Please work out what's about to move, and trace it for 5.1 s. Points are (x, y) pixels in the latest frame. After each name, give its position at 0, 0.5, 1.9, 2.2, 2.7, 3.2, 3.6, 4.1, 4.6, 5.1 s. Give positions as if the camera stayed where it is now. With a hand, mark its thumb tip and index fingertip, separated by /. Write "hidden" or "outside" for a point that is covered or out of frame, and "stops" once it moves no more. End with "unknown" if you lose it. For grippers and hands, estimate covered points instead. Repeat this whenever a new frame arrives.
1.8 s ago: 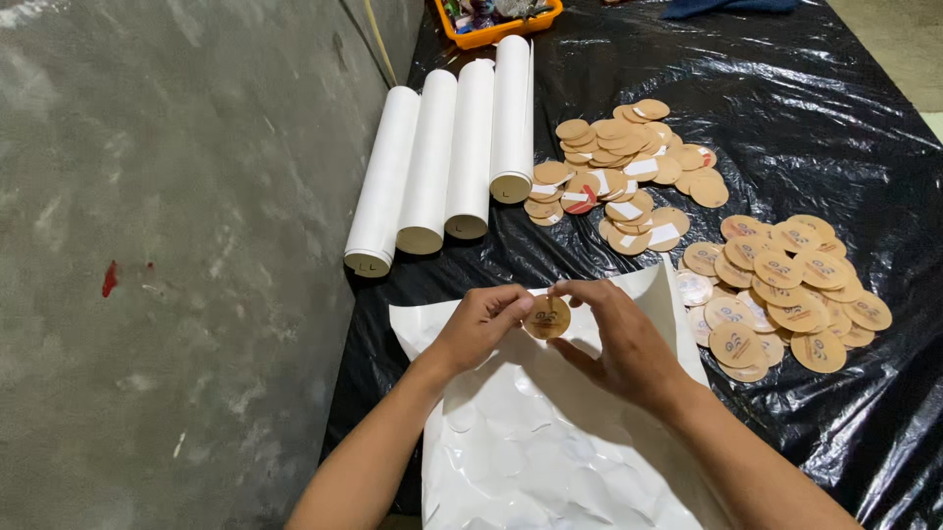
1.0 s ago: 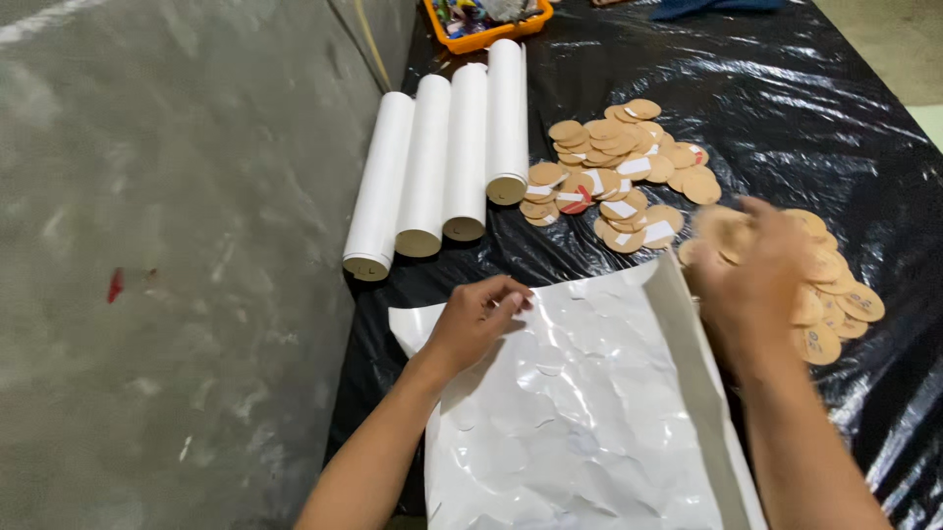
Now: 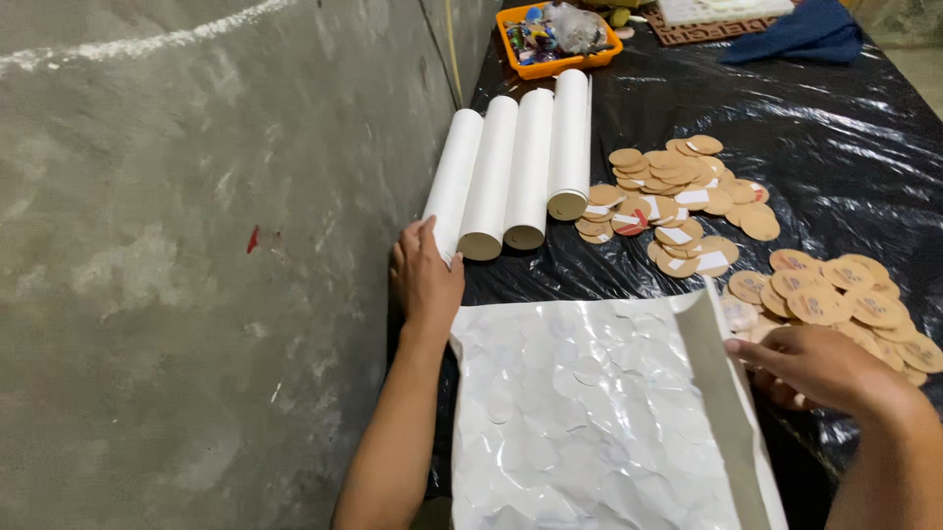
glossy white backing sheet: (601, 420) (584, 437) (616, 412) (559, 371) (554, 403) (553, 396) (560, 457) (474, 368) (442, 374) (430, 349)
left hand: (457, 255)/(431, 218) (470, 409)/(442, 367) (713, 521)/(646, 403) (577, 452)/(590, 432) (481, 389)/(459, 343) (507, 393)/(504, 366) (459, 376)/(453, 393) (508, 412)/(485, 351) (491, 397)/(486, 347) (397, 369)/(400, 329)
right hand: (727, 346)/(763, 387) (738, 392)/(729, 433) (752, 418)/(738, 395) (578, 414)/(589, 344) (586, 462)/(571, 398) (624, 407)/(636, 363) (638, 417)/(624, 433) (560, 402)/(524, 381) (490, 406)/(495, 413) (408, 408)/(439, 341)

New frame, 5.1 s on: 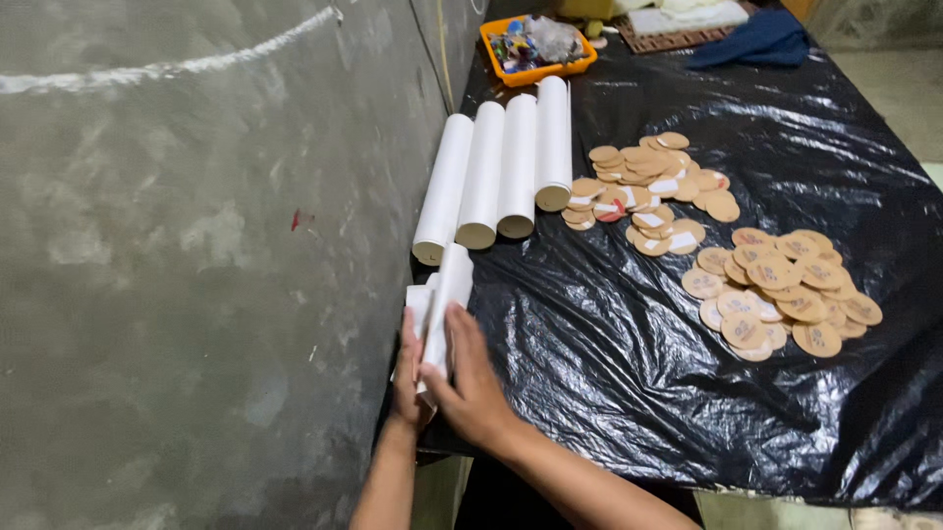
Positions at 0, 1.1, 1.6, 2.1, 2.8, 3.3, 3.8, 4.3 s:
glossy white backing sheet: (439, 324) (422, 337) (422, 340) (426, 334) (423, 330) (427, 323) stops
white roll of sticker paper: (443, 188) (443, 188) (443, 188) (443, 188) (502, 156) (663, 314) (639, 391) (634, 407)
white paper roll: (519, 165) (519, 165) (529, 178) stops
left hand: (409, 343)/(409, 311) (468, 345)/(457, 302) (468, 346)/(459, 303) (467, 331)/(458, 302) (472, 322)/(456, 292) (642, 430)/(599, 307) (634, 357)/(642, 375) (573, 326)/(641, 349)
right hand: (425, 369)/(448, 311) (533, 260)/(515, 231) (551, 267)/(543, 238) (491, 249)/(479, 227) (559, 176)/(589, 114) (754, 287)/(775, 300) (683, 299)/(747, 226) (599, 373)/(609, 327)

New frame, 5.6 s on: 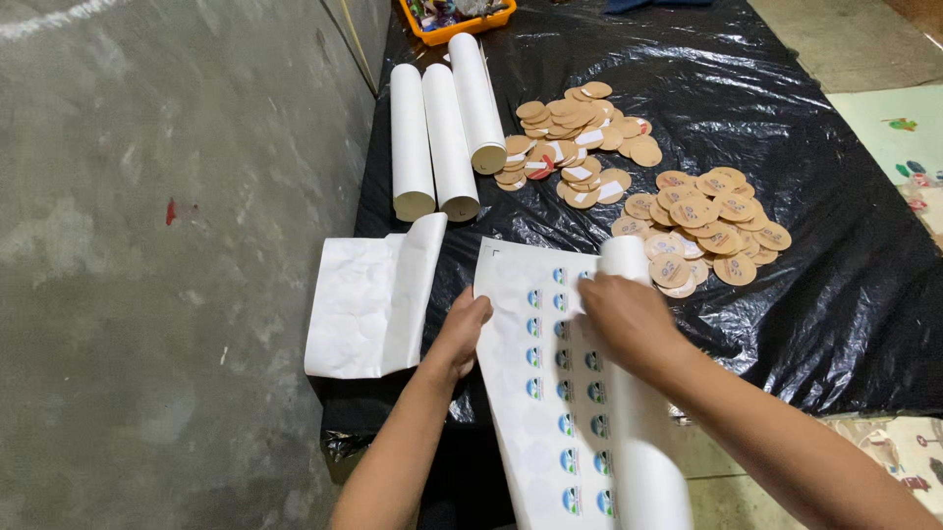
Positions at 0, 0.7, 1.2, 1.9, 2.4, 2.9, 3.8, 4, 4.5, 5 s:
white roll of sticker paper: (592, 390) (577, 379) (570, 378) (573, 382) (569, 382) stops
left hand: (493, 310)/(500, 288) (500, 313)/(500, 295) (527, 320)/(503, 294) (540, 317)/(517, 290) (539, 314)/(517, 287) (539, 315)/(514, 288) (531, 308)/(515, 285) stops
right hand: (594, 320)/(590, 305) (558, 315)/(562, 280) (542, 322)/(547, 299) (546, 315)/(546, 313) (544, 311)/(546, 313) stops

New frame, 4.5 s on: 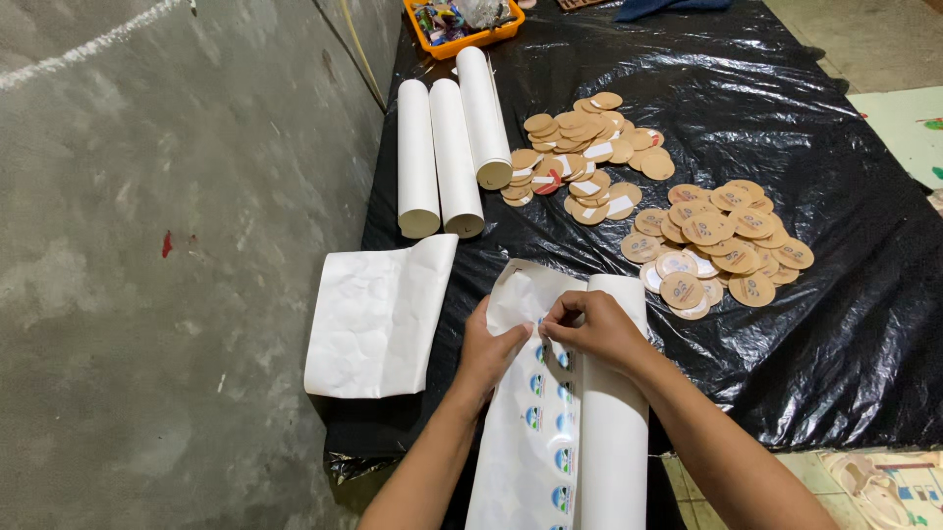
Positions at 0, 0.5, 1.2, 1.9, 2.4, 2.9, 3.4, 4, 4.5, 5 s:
left hand: (535, 328)/(521, 304) (534, 329)/(520, 304) (534, 328)/(519, 305) (532, 329)/(520, 306) (533, 329)/(521, 307) (533, 321)/(518, 311) (534, 325)/(507, 326) stops
right hand: (542, 333)/(545, 332) (542, 331)/(546, 332) (542, 334)/(545, 334) (540, 334)/(546, 334) (542, 326)/(548, 332) (537, 324)/(547, 349) stops

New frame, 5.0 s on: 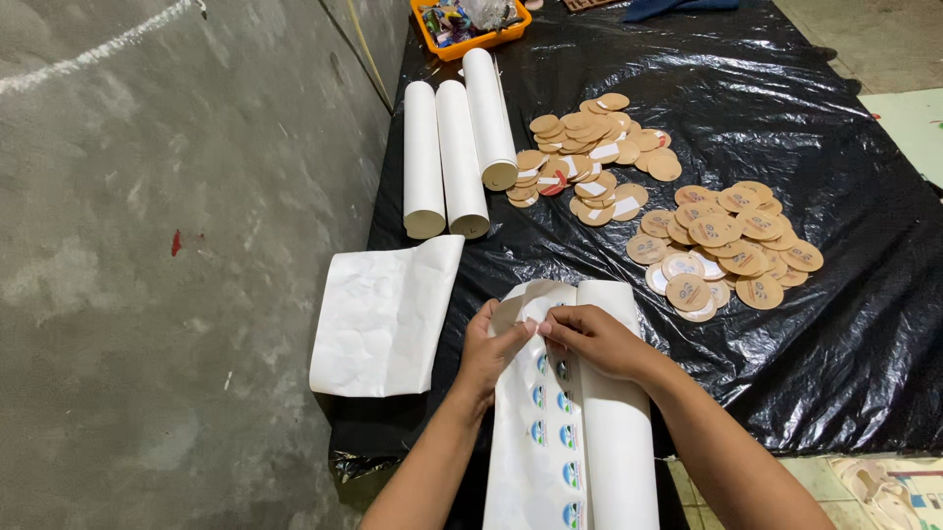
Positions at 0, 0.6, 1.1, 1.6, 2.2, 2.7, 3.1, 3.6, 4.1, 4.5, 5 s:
white roll of sticker paper: (573, 409) (572, 403) (554, 409) (566, 389) (588, 378) stops
small round logo sticker: (542, 325) (576, 307) (574, 290) (646, 221) hidden hidden hidden hidden hidden (567, 234) (565, 232)
brown cardboard disc: hidden hidden hidden hidden hidden hidden (600, 202) (554, 215) (545, 234) (543, 245) (545, 242)
left hand: (536, 324)/(509, 325) (525, 322)/(500, 322) (526, 333)/(545, 307) (555, 331)/(550, 298) (592, 389)/(588, 303) (602, 425)/(611, 305) (609, 413)/(618, 314) (614, 380)/(584, 345) (541, 248)/(534, 247) (528, 249)/(527, 235) (534, 251)/(531, 243)
right hand: (538, 326)/(553, 352) (578, 317)/(580, 323) (572, 284)/(582, 269) (649, 188)/(676, 194) (613, 213)/(606, 198) (578, 214)/(607, 211) (591, 202)/(610, 193) (566, 210)/(572, 210) (555, 233)/(559, 228) (571, 238)/(593, 213) (570, 236)/(575, 228)

